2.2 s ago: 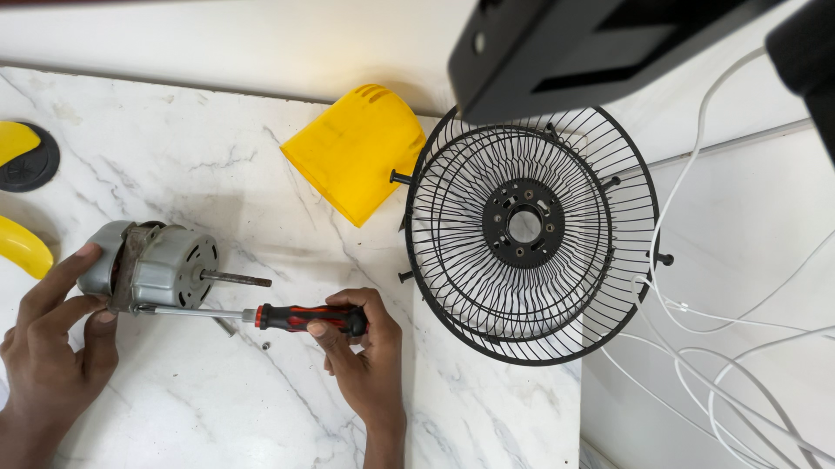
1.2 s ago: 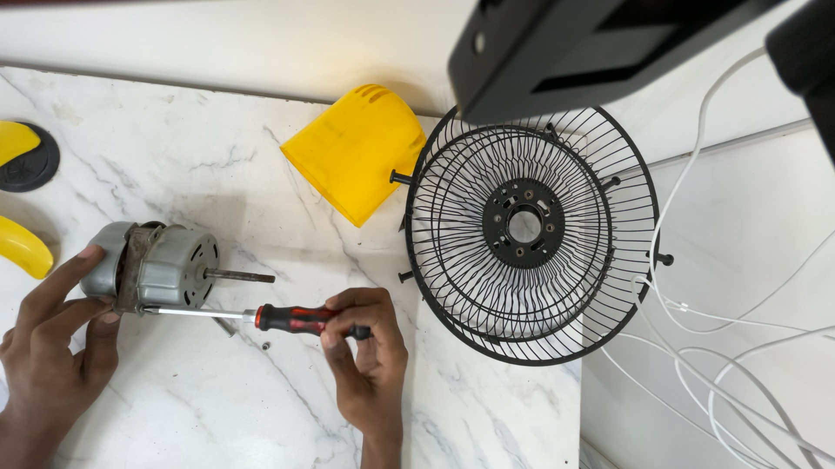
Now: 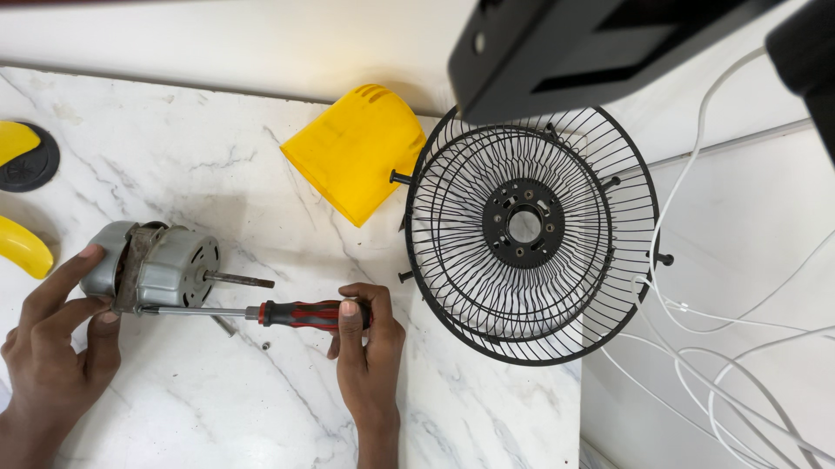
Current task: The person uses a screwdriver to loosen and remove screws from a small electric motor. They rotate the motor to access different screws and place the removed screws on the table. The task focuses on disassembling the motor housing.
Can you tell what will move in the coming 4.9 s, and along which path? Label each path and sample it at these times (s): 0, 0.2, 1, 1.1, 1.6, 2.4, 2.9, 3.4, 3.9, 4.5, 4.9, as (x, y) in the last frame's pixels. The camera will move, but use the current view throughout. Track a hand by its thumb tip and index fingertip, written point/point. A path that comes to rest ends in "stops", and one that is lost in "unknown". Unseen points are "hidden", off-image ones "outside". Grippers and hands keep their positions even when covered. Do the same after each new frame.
right hand: (345, 297)/(341, 299) (334, 317)/(337, 310) (333, 324)/(336, 313) (358, 305)/(335, 320) (326, 306)/(336, 297) (334, 300)/(330, 298) (325, 319)/(331, 311) (324, 337)/(334, 330) (325, 309)/(342, 285) (340, 301)/(335, 292) (336, 302)/(335, 293)

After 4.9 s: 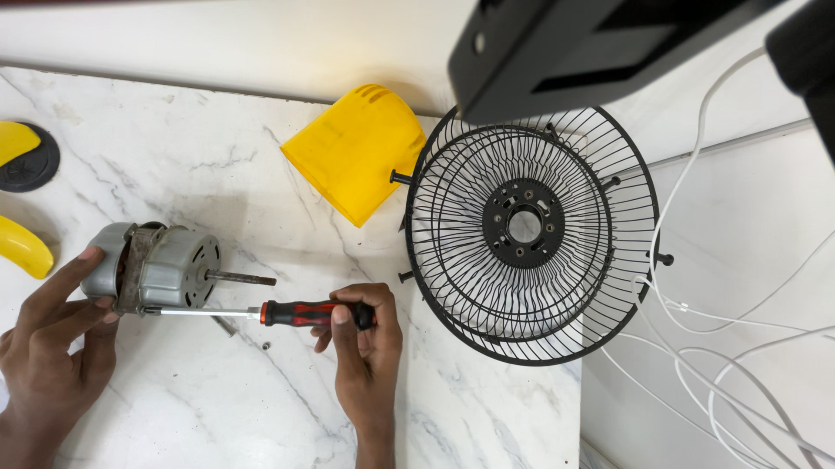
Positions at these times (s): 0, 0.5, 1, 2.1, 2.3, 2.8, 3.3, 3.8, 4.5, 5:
right hand: (336, 302)/(335, 294) (330, 335)/(345, 317) (335, 320)/(348, 301) (342, 304)/(339, 307) (335, 319)/(341, 309) (323, 327)/(342, 308) (351, 317)/(349, 290) (322, 351)/(331, 322) (310, 321)/(331, 301) (319, 312)/(334, 300)

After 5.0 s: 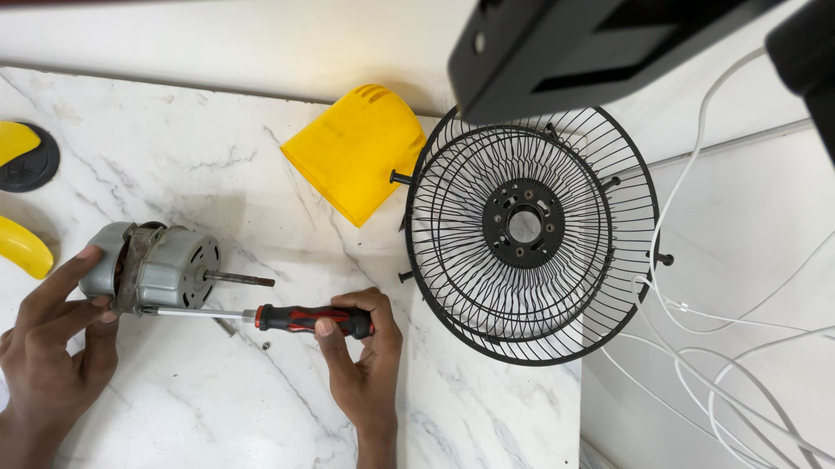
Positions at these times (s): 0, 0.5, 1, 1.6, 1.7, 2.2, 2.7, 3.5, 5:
right hand: (319, 313)/(333, 300) (317, 330)/(331, 305) (311, 319)/(321, 304) (312, 331)/(326, 306) (311, 328)/(325, 307) (312, 317)/(331, 307) (315, 314)/(334, 299) (318, 325)/(334, 313) (327, 309)/(340, 297)

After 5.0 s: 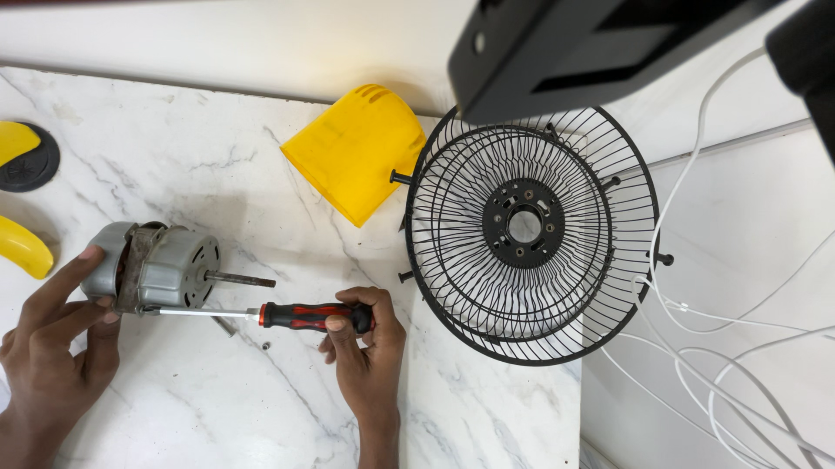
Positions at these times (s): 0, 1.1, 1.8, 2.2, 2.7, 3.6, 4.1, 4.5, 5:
right hand: (326, 310)/(340, 297) (318, 324)/(338, 306) (319, 316)/(329, 311) (314, 322)/(331, 304) (320, 311)/(333, 301) (317, 321)/(332, 307) (337, 315)/(338, 293) (334, 305)/(336, 292) (351, 288)/(339, 287)

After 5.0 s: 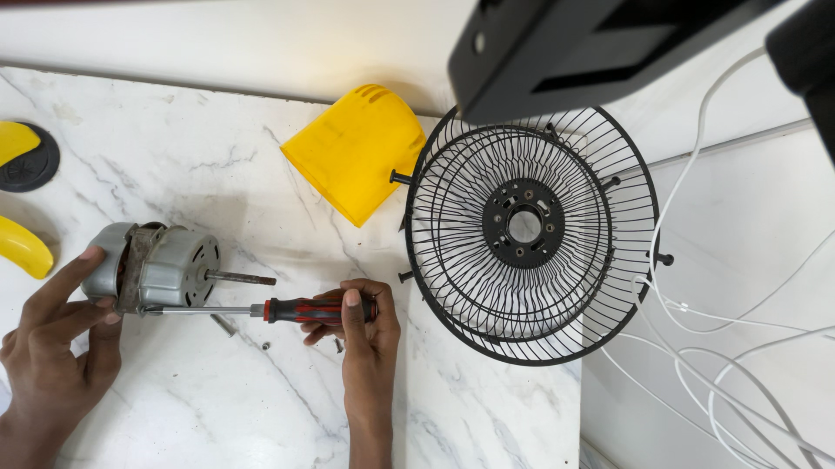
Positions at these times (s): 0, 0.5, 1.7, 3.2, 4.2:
red and black screwdriver: (275, 310) (263, 314) (269, 322) (272, 328) (268, 338)
right hand: (352, 288)/(339, 287) (328, 313)/(333, 303) (326, 328)/(344, 313) (308, 329)/(317, 315) (293, 335)/(303, 330)

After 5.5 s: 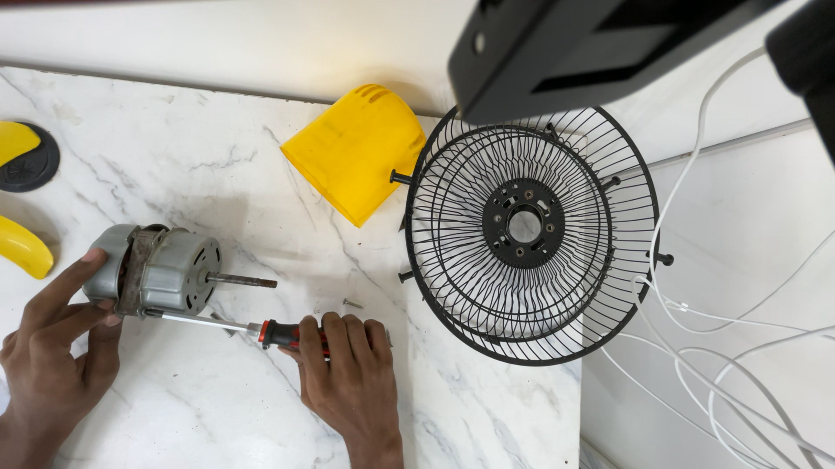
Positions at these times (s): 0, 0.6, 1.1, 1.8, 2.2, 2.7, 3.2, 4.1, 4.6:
right hand: (295, 345)/(314, 323) (301, 336)/(310, 327) (305, 340)/(311, 327) (298, 341)/(292, 321) (304, 357)/(314, 340) (292, 364)/(308, 336) (302, 361)/(314, 332) (302, 362)/(331, 329) (315, 346)/(327, 321)

